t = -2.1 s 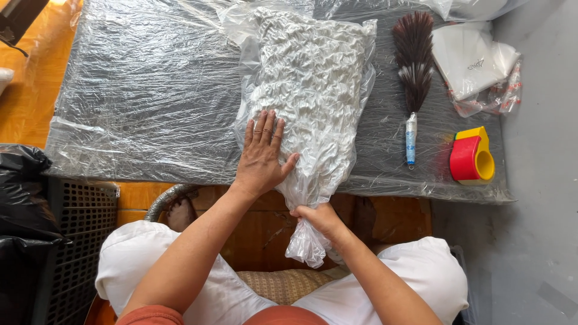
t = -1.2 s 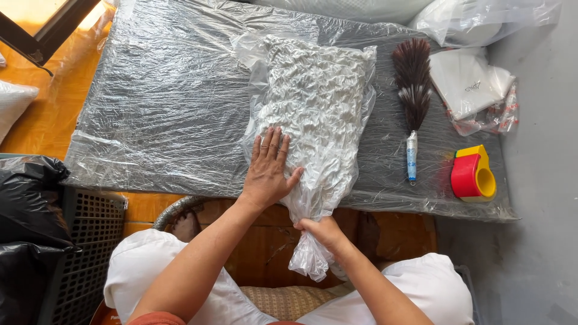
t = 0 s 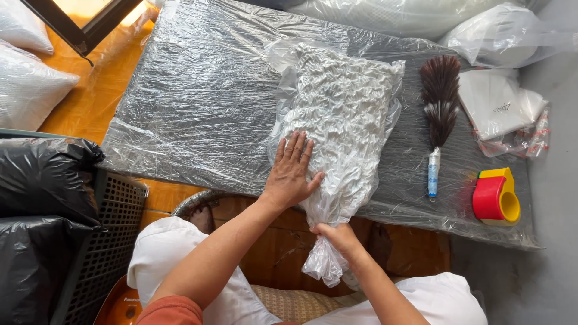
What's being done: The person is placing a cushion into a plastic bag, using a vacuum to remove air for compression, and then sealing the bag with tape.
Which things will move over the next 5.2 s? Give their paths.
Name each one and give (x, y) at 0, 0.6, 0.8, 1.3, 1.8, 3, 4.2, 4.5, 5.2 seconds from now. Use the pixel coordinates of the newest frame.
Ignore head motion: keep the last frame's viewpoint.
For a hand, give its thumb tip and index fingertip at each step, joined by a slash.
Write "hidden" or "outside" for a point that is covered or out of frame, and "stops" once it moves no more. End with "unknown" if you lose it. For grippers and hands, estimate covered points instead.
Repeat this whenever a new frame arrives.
white cushion in clear plastic bag: (337, 134) (335, 132) (334, 132) (335, 132) (334, 131) (336, 132) (329, 140) (331, 141) (326, 147)
left hand: (324, 175)/(310, 141) (321, 174)/(307, 140) (322, 174)/(307, 140) (321, 174)/(307, 140) (322, 174)/(308, 140) (321, 173)/(307, 140) (316, 183)/(302, 151) (314, 158)/(303, 153) (332, 72)/(326, 73)
right hand: (313, 233)/(315, 232) (316, 229)/(313, 231) (316, 229)/(314, 231) (316, 229)/(313, 232) (316, 229)/(313, 232) (316, 229)/(315, 235) (311, 241)/(314, 243) (311, 243)/(313, 244) (307, 252)/(305, 237)

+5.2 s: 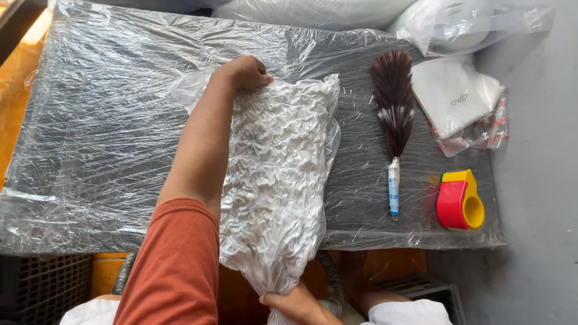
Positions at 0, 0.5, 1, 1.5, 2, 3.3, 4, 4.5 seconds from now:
white cushion in clear plastic bag: (274, 173) (275, 175) (277, 170) (278, 168) (267, 169) (268, 167) (266, 164) (268, 177)
left hand: (268, 80)/(263, 80) (272, 68)/(261, 70) (293, 58)/(285, 60) (311, 52)/(306, 56) (238, 82)/(232, 80) (206, 54)/(195, 60) (201, 204)/(206, 206) (220, 220)/(204, 217)
right hand: (267, 300)/(265, 277) (265, 305)/(269, 272) (263, 307)/(270, 268) (264, 302)/(266, 265) (268, 304)/(266, 273) (270, 299)/(270, 283) (271, 295)/(277, 288) (273, 298)/(278, 297)

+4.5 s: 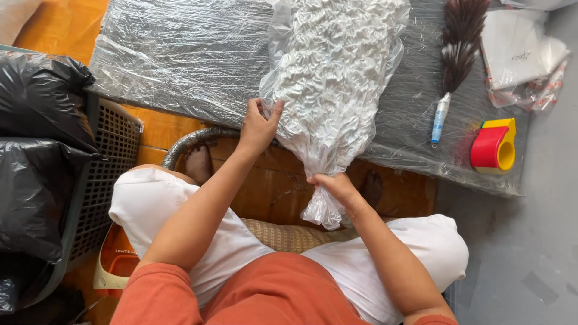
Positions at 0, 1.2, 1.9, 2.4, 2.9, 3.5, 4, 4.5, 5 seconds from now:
white cushion in clear plastic bag: (334, 72) (331, 67) (327, 63) (332, 69) (332, 62) (332, 65) (332, 68) (314, 73) (327, 81)
left hand: (283, 102)/(265, 103) (375, 132)/(356, 89) (367, 141)/(391, 123) (373, 152)/(372, 135) (435, 132)/(407, 117) (383, 137)/(377, 133) (396, 67)/(399, 59) (389, 37)/(388, 38) (383, 2)/outside
right hand: (311, 182)/(315, 184) (307, 180)/(311, 182) (310, 184)/(312, 181) (309, 187)/(311, 179) (307, 184)/(311, 173) (303, 180)/(315, 167) (306, 182)/(312, 173) (313, 174)/(317, 171) (305, 180)/(306, 176)

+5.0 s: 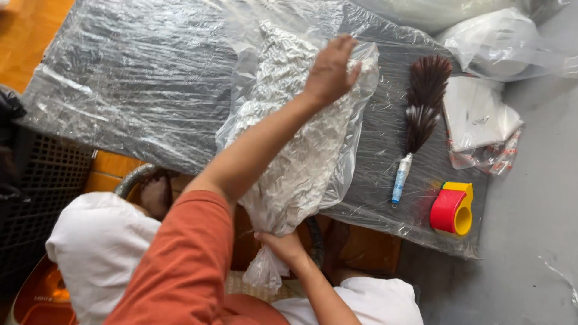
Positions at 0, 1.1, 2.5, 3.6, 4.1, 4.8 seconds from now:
white cushion in clear plastic bag: (296, 131) (301, 129) (305, 134) (303, 123) (309, 123) (301, 133)
left hand: (358, 63)/(355, 41) (248, 145)/(228, 132) (332, 65)/(304, 62) (389, 78)/(357, 69) (337, 65)/(326, 31) (250, 160)/(244, 165)
right hand: (261, 237)/(265, 229) (275, 244)/(281, 247) (271, 238)/(271, 234) (268, 237)/(271, 223) (266, 242)/(270, 225) (267, 243)/(273, 244)

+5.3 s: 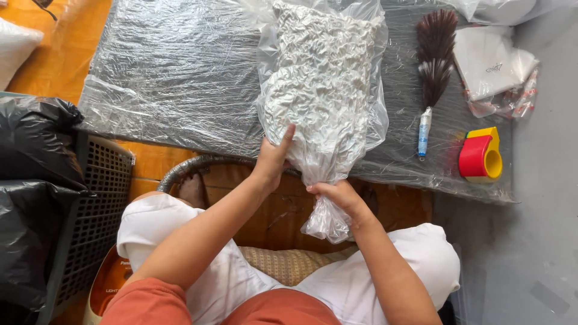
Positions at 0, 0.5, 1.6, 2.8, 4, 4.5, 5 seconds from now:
left hand: (296, 120)/(285, 130) (278, 110)/(287, 125) (304, 128)/(290, 129) (272, 87)/(276, 100) (334, 132)/(313, 92) (365, 141)/(347, 88) (373, 131)/(345, 88)
right hand: (315, 189)/(320, 189) (316, 187)/(319, 184) (313, 188)/(316, 187) (314, 188)/(318, 188) (308, 191)/(312, 191) (307, 189)/(310, 181) (312, 189)/(308, 181)

